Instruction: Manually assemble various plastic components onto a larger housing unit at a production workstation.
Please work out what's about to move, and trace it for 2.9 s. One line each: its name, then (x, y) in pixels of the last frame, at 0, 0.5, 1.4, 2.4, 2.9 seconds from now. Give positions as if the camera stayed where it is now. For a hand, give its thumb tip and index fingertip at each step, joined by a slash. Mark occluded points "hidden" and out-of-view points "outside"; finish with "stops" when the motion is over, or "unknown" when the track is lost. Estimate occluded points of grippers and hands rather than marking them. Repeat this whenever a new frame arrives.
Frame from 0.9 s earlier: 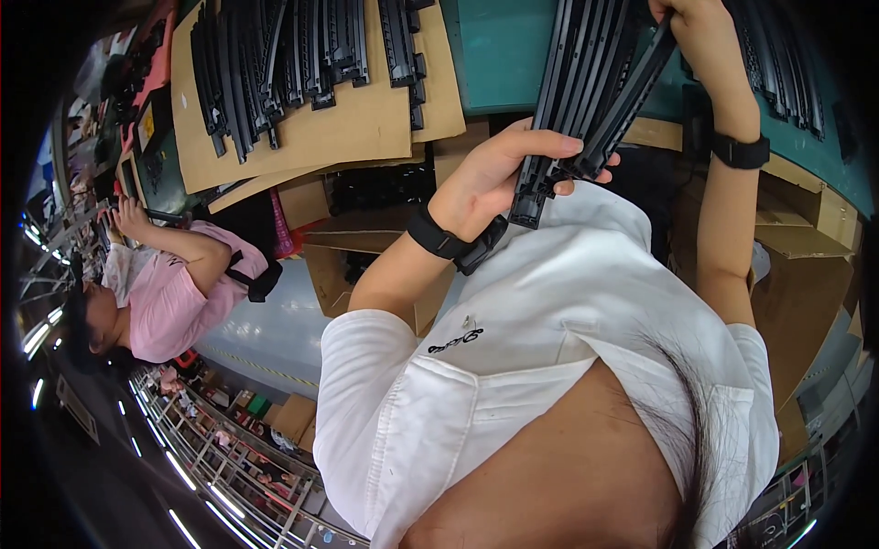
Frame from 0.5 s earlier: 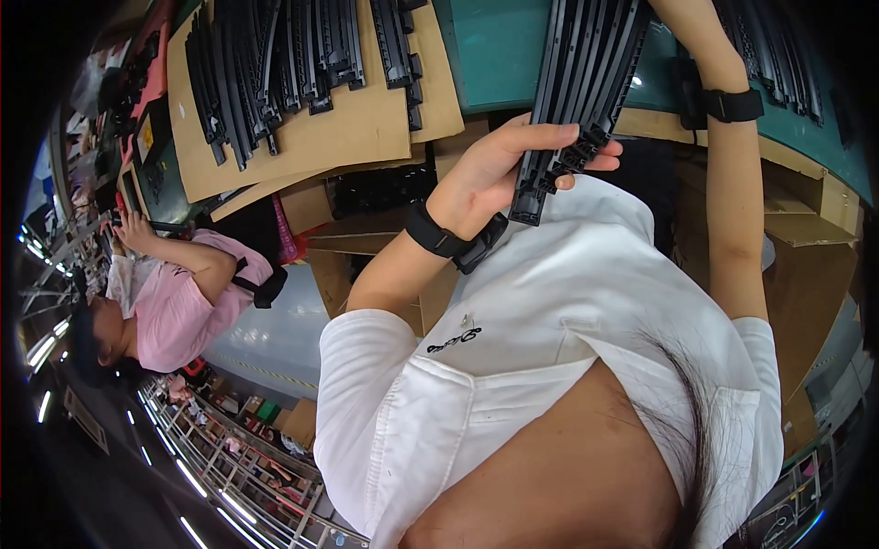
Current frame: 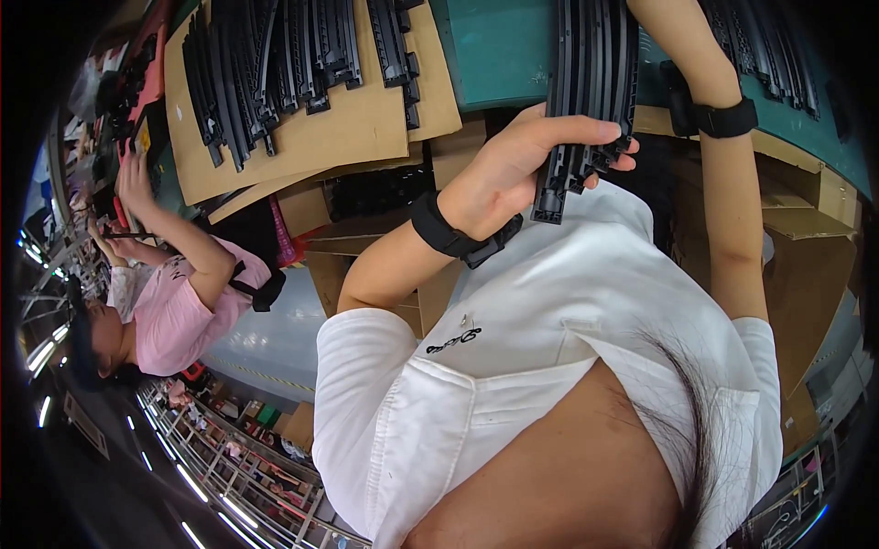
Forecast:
bundle of black plastic strips: (591, 82) (600, 89) (599, 79) (603, 63) (605, 60)
left hand: (610, 122)/(616, 123) (633, 138)/(627, 123) (588, 89)/(585, 111) (564, 68)/(537, 46) (554, 65)/(532, 29)
right hand: outside (619, 44)/(604, 23) (598, 9)/outside (602, 13)/outside (612, 14)/outside

